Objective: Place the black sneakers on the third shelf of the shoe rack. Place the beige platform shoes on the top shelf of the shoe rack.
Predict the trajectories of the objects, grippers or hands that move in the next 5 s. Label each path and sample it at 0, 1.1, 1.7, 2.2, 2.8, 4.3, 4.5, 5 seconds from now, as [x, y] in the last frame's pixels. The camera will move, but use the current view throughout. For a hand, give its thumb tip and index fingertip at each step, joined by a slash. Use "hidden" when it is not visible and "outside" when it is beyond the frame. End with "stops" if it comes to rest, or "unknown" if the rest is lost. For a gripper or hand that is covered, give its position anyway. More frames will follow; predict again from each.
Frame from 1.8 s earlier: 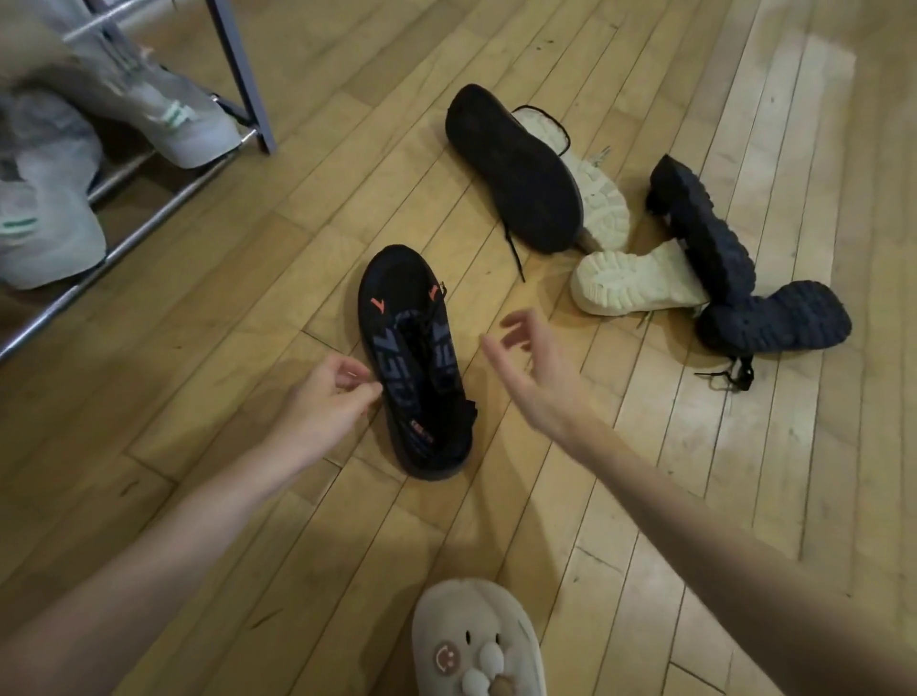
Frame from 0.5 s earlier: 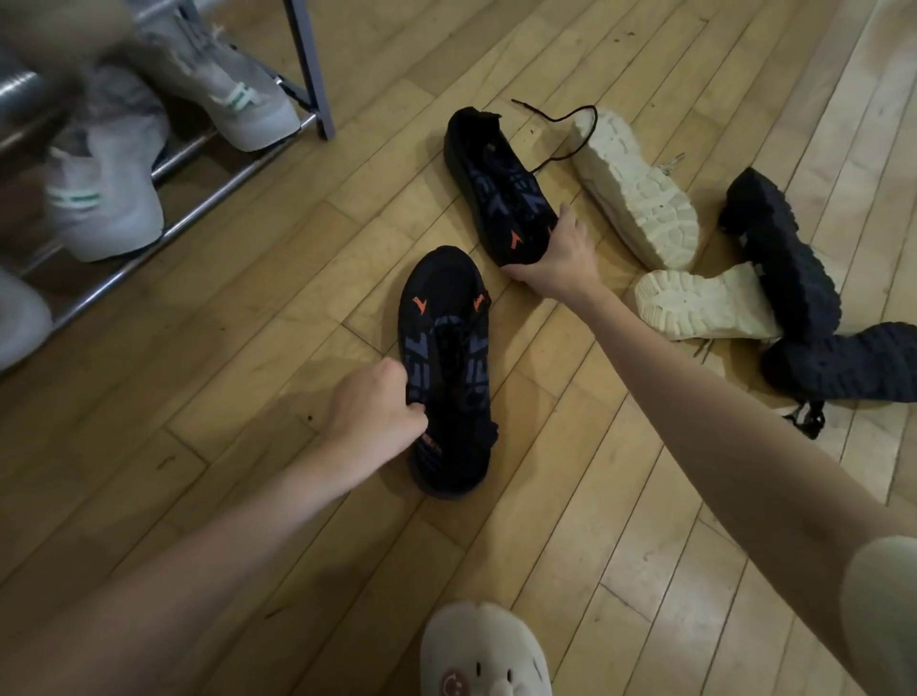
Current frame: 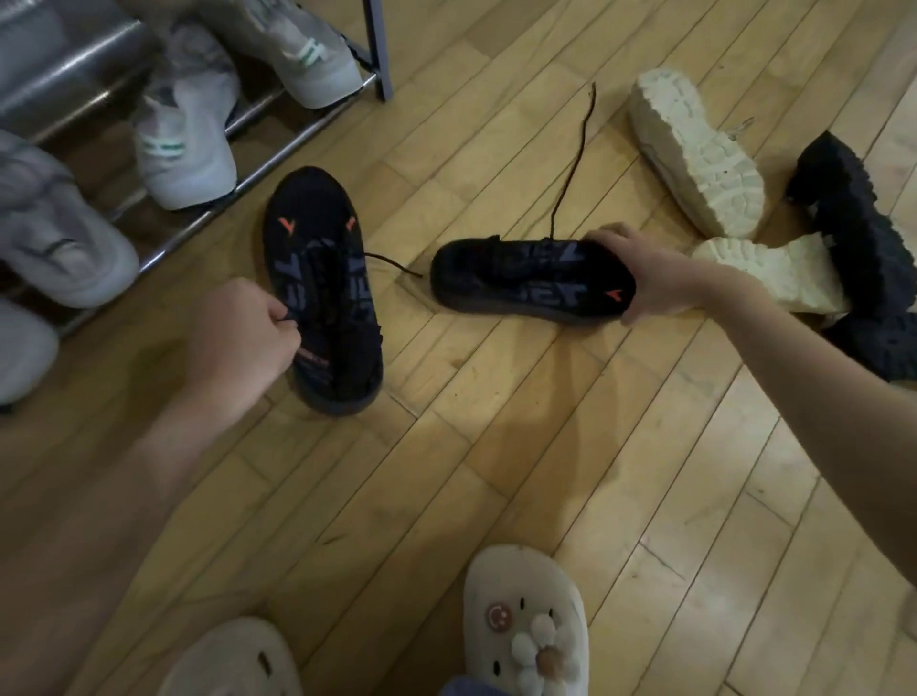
black sneaker with orange marks: [322, 290] [344, 332] [289, 226] outside outside hidden hidden hidden
black sneaker with orange marks: [530, 278] [472, 309] [469, 29] outside outside hidden hidden hidden
beige platform shoe: [696, 154] [696, 154] [696, 154] [696, 154] hidden [694, 146] [694, 124] [610, 240]
left hand: [286, 320]/[285, 329] [317, 387]/[287, 388] [236, 296]/[242, 288] outside unknown
right hand: [618, 328]/[583, 240] [409, 361]/[506, 309] [411, 180]/[476, 91] outside outside [695, 218]/[730, 163] [713, 145]/[732, 135] [714, 215]/[634, 257]

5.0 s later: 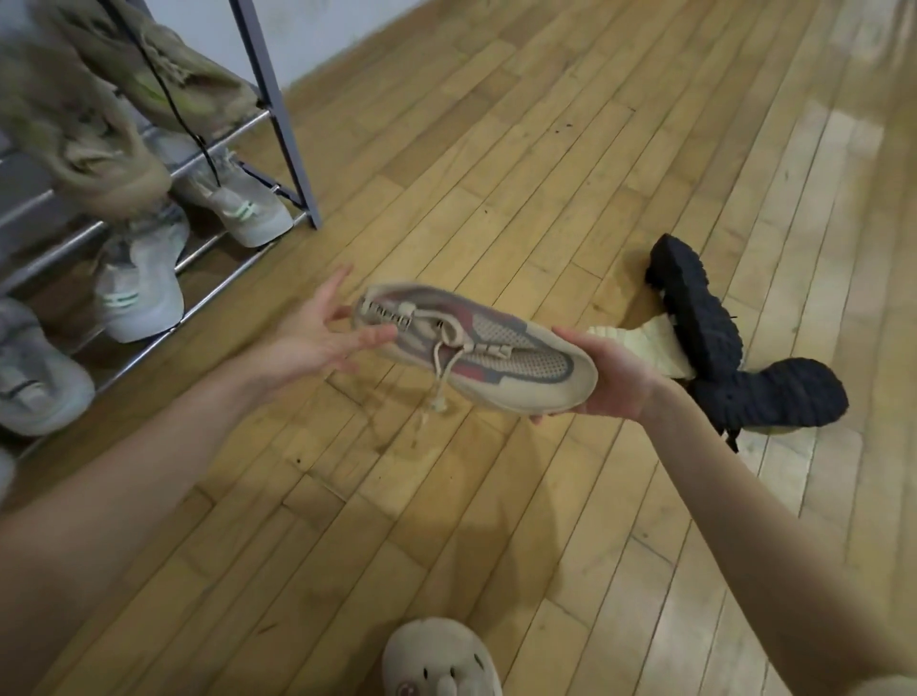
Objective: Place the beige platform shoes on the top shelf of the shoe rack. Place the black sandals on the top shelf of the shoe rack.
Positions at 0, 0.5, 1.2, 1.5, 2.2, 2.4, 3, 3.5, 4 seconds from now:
beige platform shoe: [476, 349] [423, 357] [291, 329] [233, 257] hidden hidden outside outside outside
beige platform shoe: [645, 346] [639, 349] [520, 288] [474, 204] outside hidden outside outside outside
left hand: [402, 330]/[362, 263] [377, 359]/[354, 352] [211, 385]/[224, 353] [23, 391]/[145, 306] unknown
right hand: [544, 328]/[506, 354] [581, 377]/[582, 319] [503, 323]/[590, 270] [459, 256]/[562, 210] outside unknown

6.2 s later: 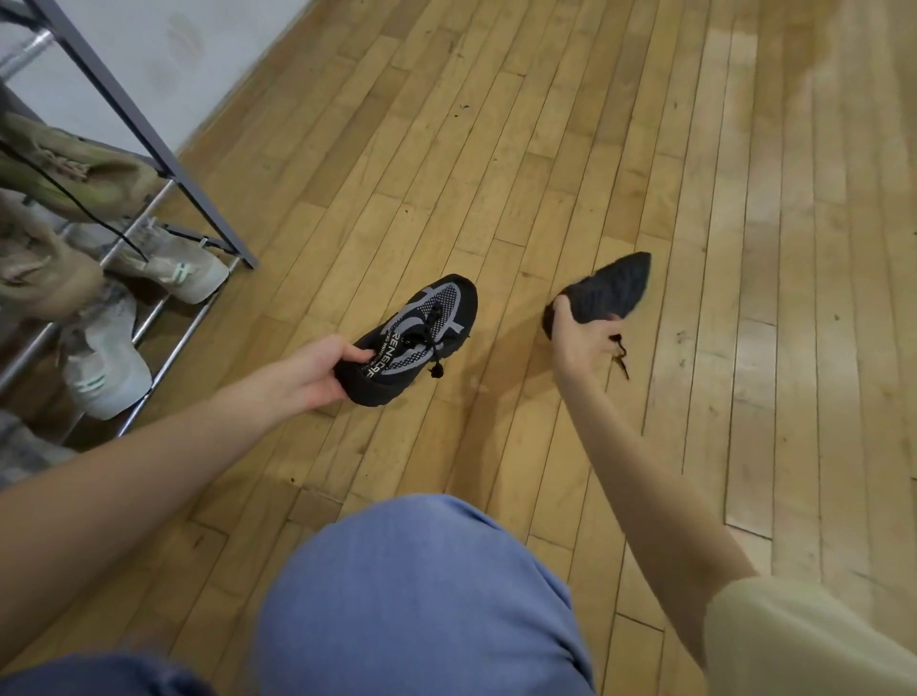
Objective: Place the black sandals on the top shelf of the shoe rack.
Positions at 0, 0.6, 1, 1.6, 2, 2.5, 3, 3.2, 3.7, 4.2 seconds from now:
black sandal with grey mesh: [408, 339] [103, 287] outside hidden hidden hidden hidden hidden hidden hidden
black sandal with grey mesh: [599, 294] [344, 280] outside hidden hidden hidden hidden hidden hidden hidden
left hand: [375, 365]/[383, 357] [126, 364]/[191, 321] outside unknown
right hand: [559, 299]/[605, 318] [433, 339]/[393, 301] [219, 223]/[202, 125] unknown

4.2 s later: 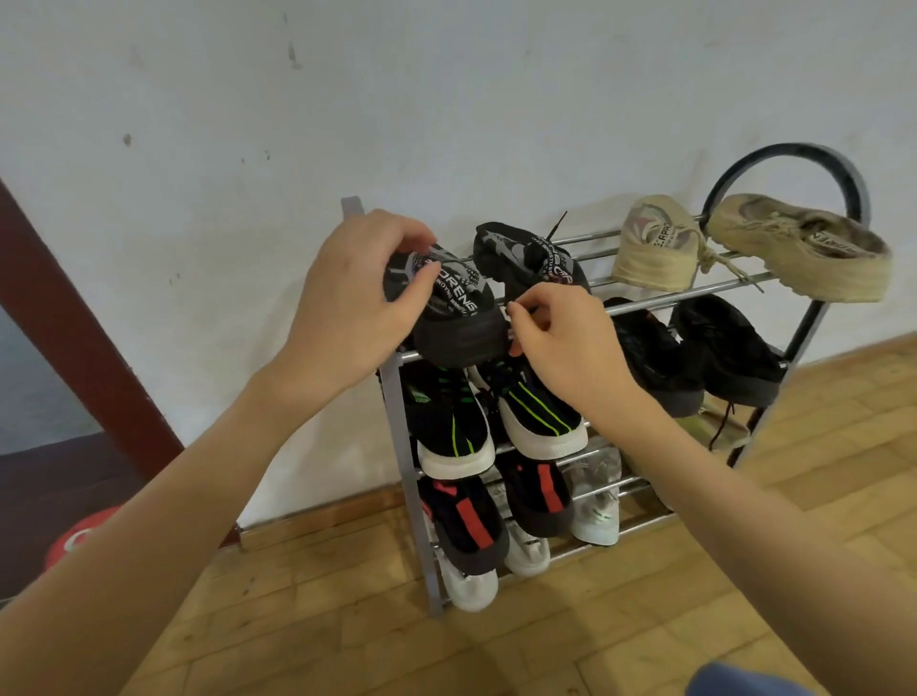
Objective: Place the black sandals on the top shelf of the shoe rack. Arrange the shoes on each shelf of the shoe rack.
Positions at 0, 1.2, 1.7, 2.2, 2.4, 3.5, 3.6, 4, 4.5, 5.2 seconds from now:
beige platform shoe: [661, 244] [661, 244] [688, 237] [724, 232] [779, 225] [874, 240] [874, 240] [823, 231] [798, 230] [807, 236]
beige platform shoe: [800, 245] [800, 245] [795, 244] [909, 133] outside [729, 205] [710, 218] [730, 239] [713, 236] [710, 237]
left hand: [431, 260]/[432, 240] [550, 291]/[528, 233] [703, 275]/[675, 222] [761, 273]/[717, 228] [839, 255]/[790, 242] [667, 221]/[647, 187] [671, 222]/[652, 186] [761, 256]/[732, 214] [764, 275]/[750, 231] [692, 405]/[679, 352]
right hand: [511, 299]/[508, 313] [620, 279]/[612, 223] [790, 288]/[815, 239] outside outside [751, 257]/[760, 219] [725, 263]/[735, 225] [848, 260]/[831, 212] [818, 262]/[805, 222] [720, 395]/[732, 342]

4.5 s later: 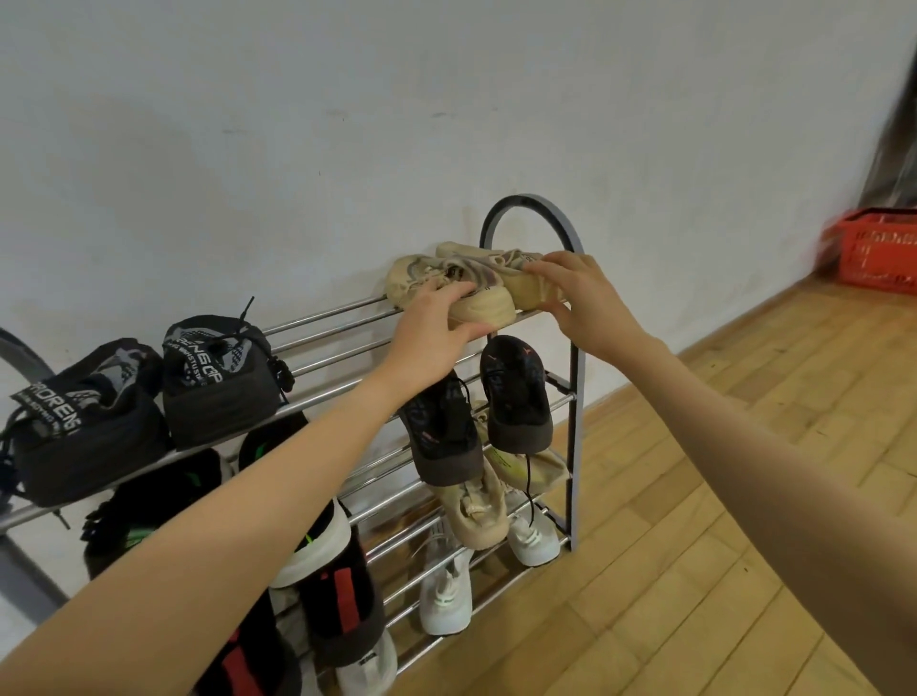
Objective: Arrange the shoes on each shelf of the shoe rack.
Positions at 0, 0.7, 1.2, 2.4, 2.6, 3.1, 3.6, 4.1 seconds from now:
black sneaker with orange marks: [443, 428] [438, 416] [438, 416] [464, 395] stops
black sneaker with orange marks: [516, 393] [513, 392] [507, 374] [524, 370] stops
black sneaker with green stripes: [150, 514] [150, 514] [150, 514] [150, 514] [150, 514] [153, 542] [215, 504] [280, 487]
black sneaker with green stripes: [304, 524] [304, 524] [304, 524] [304, 524] [304, 524] [213, 539] [346, 498] [349, 482]
left hand: [490, 324]/[476, 281] [459, 470]/[446, 413] [460, 478]/[459, 434] [418, 469]/[423, 427] [259, 509]/[261, 469] [186, 646]/[198, 548] [238, 605]/[247, 538] [277, 584]/[272, 510]
right hand: [548, 301]/[529, 266] [497, 449]/[503, 389] [535, 414]/[520, 389] [521, 436]/[515, 401] [376, 512]/[373, 462] [288, 569]/[302, 485] [383, 551]/[397, 471] [377, 556]/[387, 472]

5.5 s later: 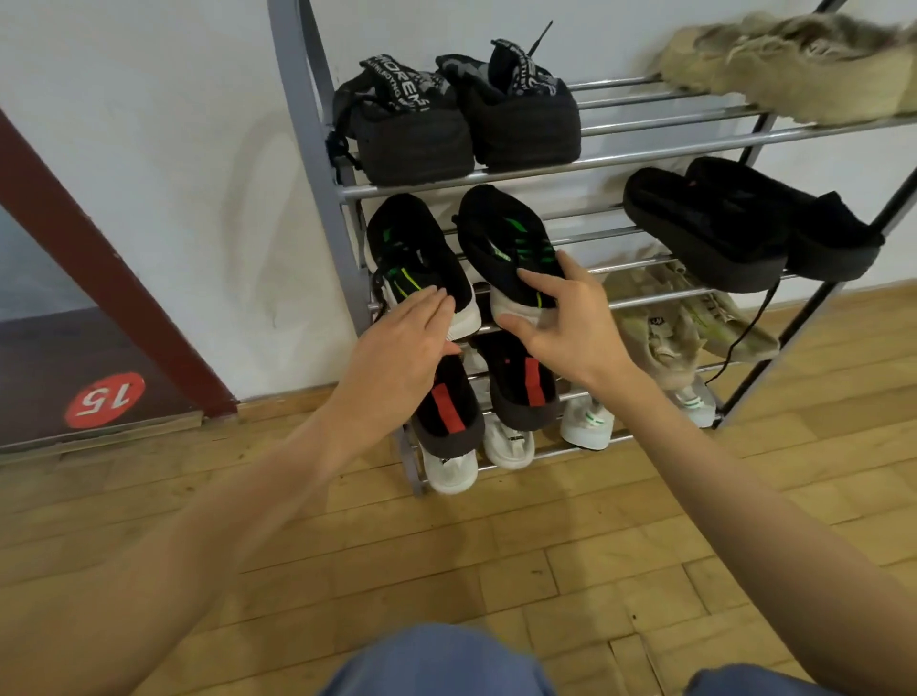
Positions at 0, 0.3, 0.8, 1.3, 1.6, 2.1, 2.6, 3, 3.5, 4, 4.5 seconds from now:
black shoe with red heel stripe: [446, 406] [446, 406] [438, 391] [433, 375] [433, 362] stops
black shoe with red heel stripe: [521, 380] [521, 380] [515, 372] [511, 360] [501, 359] stops
white sneaker with black label: [450, 471] [450, 471] [450, 471] [450, 471] [450, 471] [450, 471] [448, 449] stops
white sneaker with black label: [509, 443] [509, 443] [509, 443] [509, 443] [509, 443] [509, 443] [504, 430] [499, 429] stops
white sneaker with green stripes: [587, 420] [587, 420] [587, 420] [587, 420] [587, 420] [587, 420] [587, 420] [587, 420] [587, 420] [619, 417] [616, 415]
left hand: [444, 356]/[437, 304] [440, 344]/[442, 297] [470, 424]/[445, 395] [472, 448]/[462, 410] [464, 426]/[456, 389] [465, 458]/[459, 430] [459, 493]/[447, 442] [453, 486]/[446, 451] [466, 501]/[456, 455] [605, 445]/[589, 399] [621, 456]/[605, 421]
right hand: [493, 319]/[516, 276] [484, 313]/[504, 275] [545, 417]/[552, 377] [510, 423]/[520, 381] [501, 418]/[509, 380] [535, 428]/[547, 400] [492, 466]/[505, 419] [496, 462]/[514, 421] [552, 474]/[553, 450] [670, 440]/[713, 404] [683, 428]/[684, 394]

